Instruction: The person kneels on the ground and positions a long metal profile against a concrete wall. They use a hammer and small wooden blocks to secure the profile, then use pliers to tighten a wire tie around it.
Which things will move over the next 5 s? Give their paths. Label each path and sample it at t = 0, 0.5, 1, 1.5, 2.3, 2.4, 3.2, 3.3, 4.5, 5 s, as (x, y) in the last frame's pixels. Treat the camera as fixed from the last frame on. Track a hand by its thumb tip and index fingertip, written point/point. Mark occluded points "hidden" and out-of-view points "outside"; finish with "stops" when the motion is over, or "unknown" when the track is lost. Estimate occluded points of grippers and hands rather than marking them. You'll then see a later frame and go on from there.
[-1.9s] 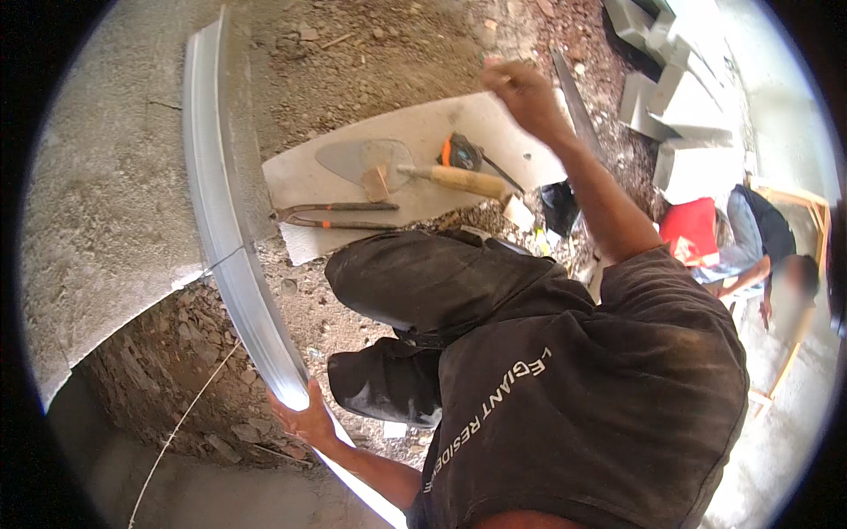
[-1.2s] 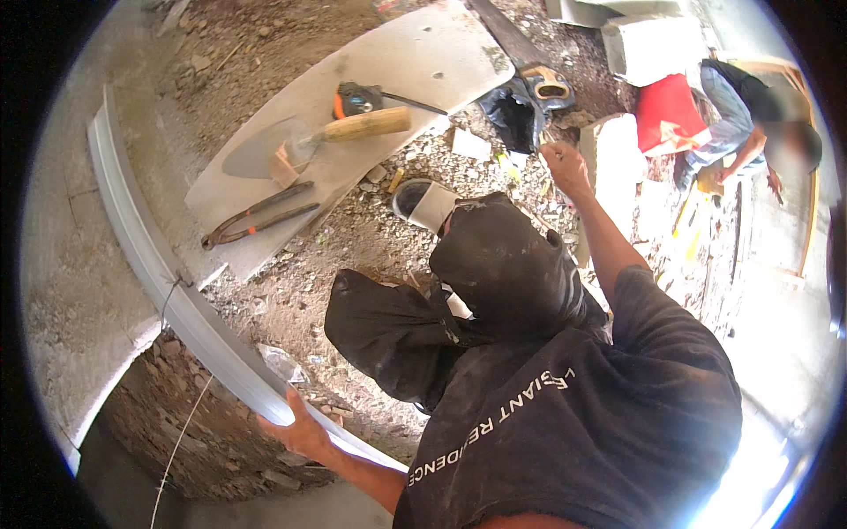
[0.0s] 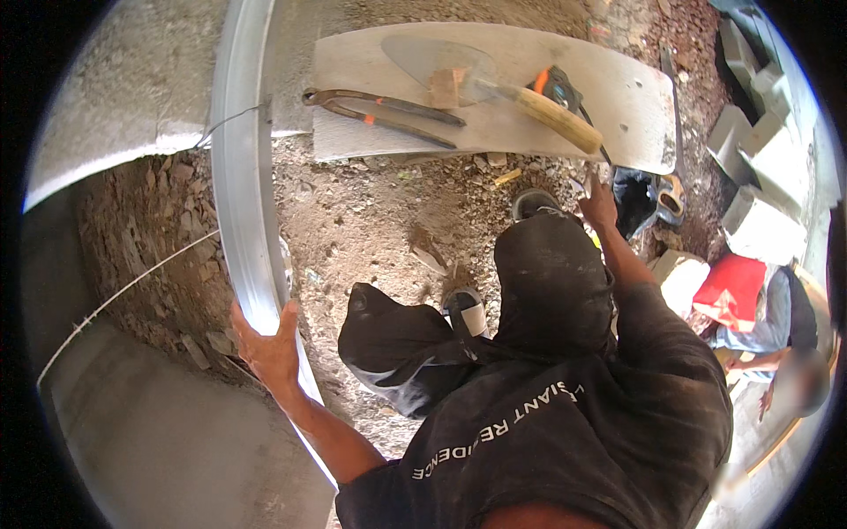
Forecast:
flat tile shard, white with tan back: (589, 179) (585, 184) (644, 170) (190, 26) (208, 39) (207, 39) (206, 30) (205, 29) (337, 90) (345, 106)
small thin wooden shim: hidden hidden hidden hidden hidden hidden hidden hidden (420, 32) (470, 96)
left hand: (292, 305)/(236, 299) (259, 318)/(219, 319) (401, 188)/(373, 173) (407, 175)/(387, 168) (413, 173)/(402, 160) (413, 173)/(402, 160) (389, 165)/(373, 158) (389, 159)/(372, 153) (389, 111)/(379, 107) (381, 115)/(381, 114)
right hand: (580, 201)/(591, 178) (576, 198)/(590, 176) (662, 156)/(669, 142) (177, 15)/outside (184, 55)/outside (185, 56)/outside (196, 60)/outside (195, 62)/outside (398, 69)/(401, 41) (481, 93)/(469, 74)

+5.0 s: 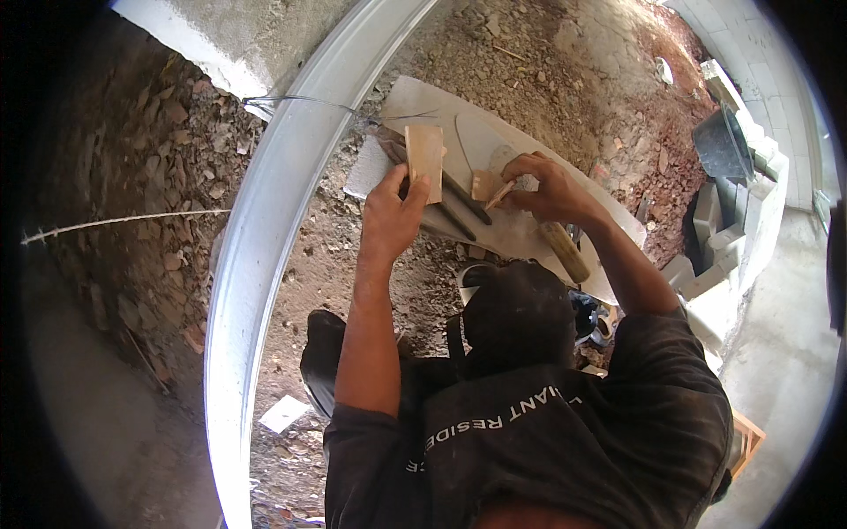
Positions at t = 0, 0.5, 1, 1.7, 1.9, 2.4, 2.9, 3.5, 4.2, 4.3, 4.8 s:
flat tile shard, white with tan back: (423, 161) (426, 158) (440, 152) (448, 159) (448, 154) (445, 156) (434, 147) (432, 146) (411, 145) (421, 149) (414, 149)
wooden block: (484, 185) (491, 174) (462, 169) (463, 164) (457, 163) (455, 159) (453, 161) (453, 174) (445, 165) (445, 163) (449, 156)
small thin wooden shim: (499, 197) (493, 166) (457, 158) (466, 153) (463, 151) (459, 152) (458, 158) (458, 159) (459, 160) (462, 152) (465, 140)
left hand: (424, 179)/(417, 175) (422, 174)/(413, 165) (435, 175)/(438, 169) (463, 191)/(445, 156) (457, 189)/(432, 149) (454, 183)/(435, 153) (425, 171)/(431, 160) (436, 173)/(418, 156) (405, 161)/(399, 153) (413, 164)/(401, 156) (444, 171)/(428, 153)
right hand: (510, 200)/(507, 178) (507, 181)/(506, 167) (477, 172)/(474, 154) (481, 160)/(472, 130) (474, 163)/(466, 131) (465, 164)/(463, 131) (467, 162)/(463, 129) (456, 171)/(456, 144) (471, 171)/(482, 157) (471, 164)/(484, 149) (476, 146)/(487, 130)

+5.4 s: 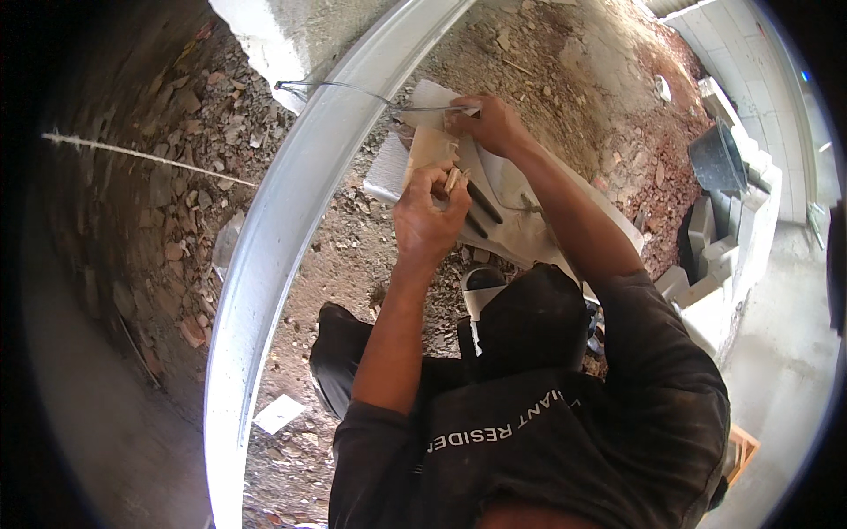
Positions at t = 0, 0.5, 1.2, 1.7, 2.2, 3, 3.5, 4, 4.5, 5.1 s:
trowel with wooden handle: (527, 204) (542, 199) (625, 196) (593, 216) (598, 222) (587, 219) (575, 222) (573, 221) (581, 219) (575, 213)
wooden block: (450, 183) (483, 190) (520, 187) (518, 198) (517, 197) (526, 189) (517, 200) (515, 197) (519, 190) (522, 191)
left hand: (462, 185)/(445, 176) (490, 189)/(473, 190) (526, 206)/(513, 176) (523, 214)/(512, 189) (521, 214)/(513, 188) (527, 209)/(520, 188) (519, 216)/(516, 190) (519, 215)/(513, 194) (523, 210)/(515, 185) (512, 205)/(513, 183)
right hand: (456, 116)/(460, 99) (555, 221)/(559, 208) (592, 243)/(591, 218) (576, 255)/(581, 224) (574, 258)/(582, 227) (570, 257)/(577, 226) (565, 258)/(570, 226) (564, 254)/(570, 223) (567, 255)/(573, 224) (567, 247)/(571, 223)

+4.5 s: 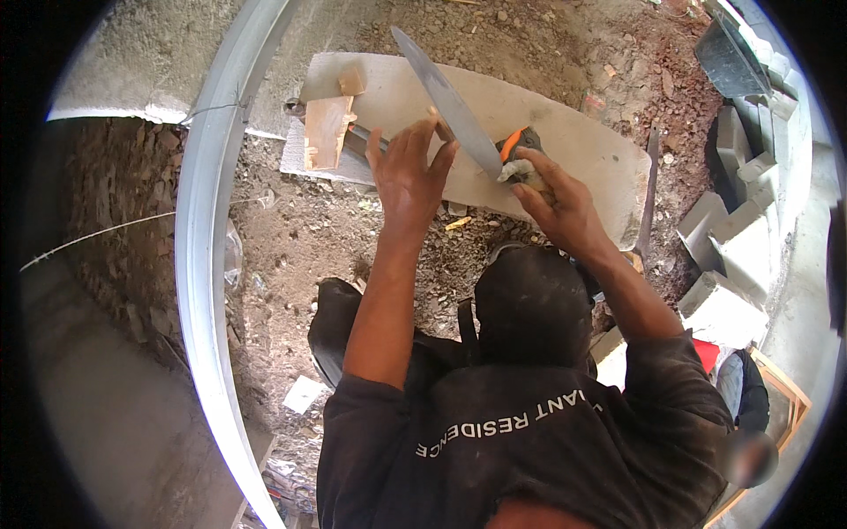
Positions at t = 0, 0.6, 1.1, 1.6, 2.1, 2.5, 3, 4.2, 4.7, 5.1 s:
trowel with wooden handle: (479, 140) (486, 135) (503, 123) (579, 75) (575, 161) (578, 159) (576, 155) (605, 160) (559, 168) (600, 155)
wooden block: (441, 127) (452, 128) (431, 126) (511, 128) (550, 139) (550, 137) (552, 135) (572, 124) (543, 146) (560, 134)
left hand: (454, 148)/(434, 123) (445, 146)/(437, 121) (438, 142)/(420, 118) (516, 146)/(502, 118) (550, 158)/(547, 127) (548, 156)/(549, 127) (556, 148)/(556, 119) (533, 154)/(530, 133) (537, 154)/(541, 134) (555, 143)/(548, 128)
right hand: (518, 191)/(521, 151) (524, 182)/(527, 151) (514, 180)/(540, 145) (576, 131)/(583, 110) (594, 207)/(601, 188) (593, 206)/(599, 186) (593, 201)/(600, 184) (598, 204)/(607, 190) (579, 208)/(589, 196) (603, 205)/(613, 189)

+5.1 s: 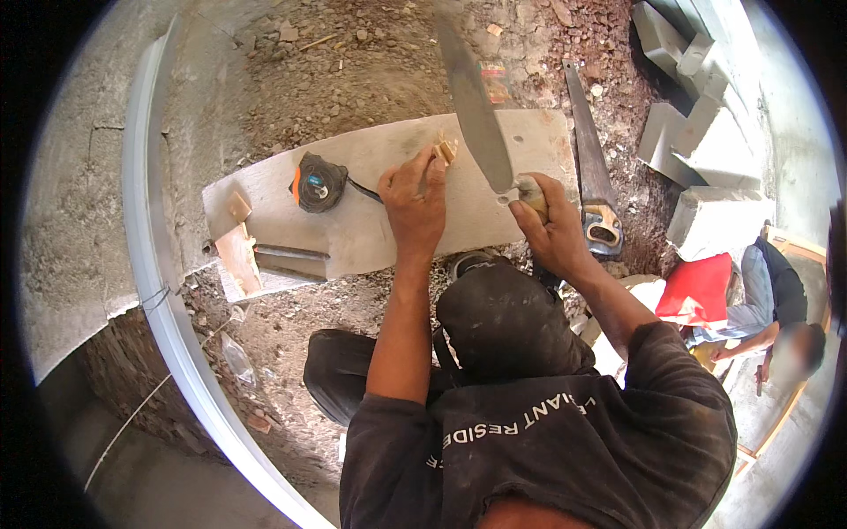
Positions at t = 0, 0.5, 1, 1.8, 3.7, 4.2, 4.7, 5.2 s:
trowel with wooden handle: (492, 152) (470, 164) (471, 164) (478, 154) (488, 144) (478, 165) (494, 153) (562, 154)
right hand: (515, 207)/(523, 179) (504, 211)/(512, 190) (506, 210)/(517, 188) (515, 200)/(519, 193) (517, 198)/(522, 187) (517, 204)/(520, 187) (530, 208)/(530, 182) (531, 213)/(535, 186)

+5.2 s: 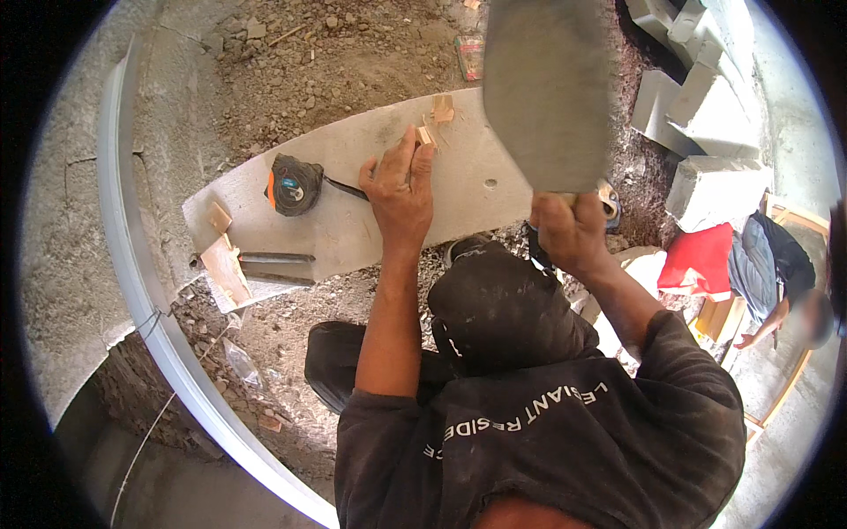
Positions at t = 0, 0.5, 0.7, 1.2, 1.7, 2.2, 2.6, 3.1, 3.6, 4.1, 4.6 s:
trowel with wooden handle: (549, 132) (458, 159) (467, 156) (474, 151) (542, 120) (454, 159) (485, 112) (482, 146) (389, 138) stops
flat tile shard, white with tan back: (225, 268) (225, 268) (225, 268) (225, 268) (225, 268) (225, 268) (225, 268) (225, 268) (225, 268) (240, 240) (229, 266)
wooden block: (423, 136) (415, 138) (418, 136) (426, 142) (426, 135) (423, 135) (426, 139) (416, 154) (322, 230) (250, 231) (236, 163)
small thin wooden shim: (218, 217) (218, 217) (218, 217) (218, 217) (218, 217) (218, 217) (218, 217) (218, 217) (218, 217) (218, 217) (228, 191)
left hand: (427, 153)/(411, 133) (423, 156)/(410, 136) (419, 149)/(408, 129) (422, 154)/(411, 136) (420, 152)/(409, 137) (427, 149)/(419, 142) (424, 150)/(416, 149) (407, 165)/(396, 154) (306, 256)/(295, 236) (258, 252)/(231, 269) (237, 282)/(229, 284)
right hand: (520, 197)/(523, 166) (498, 201)/(505, 180) (507, 196)/(508, 180) (517, 197)/(515, 179) (538, 184)/(531, 162) (502, 178)/(510, 169) (513, 161)/(514, 149) (501, 167)/(517, 152) (340, 230)/(334, 206) (258, 238)/(260, 213) (234, 186)/(241, 161)

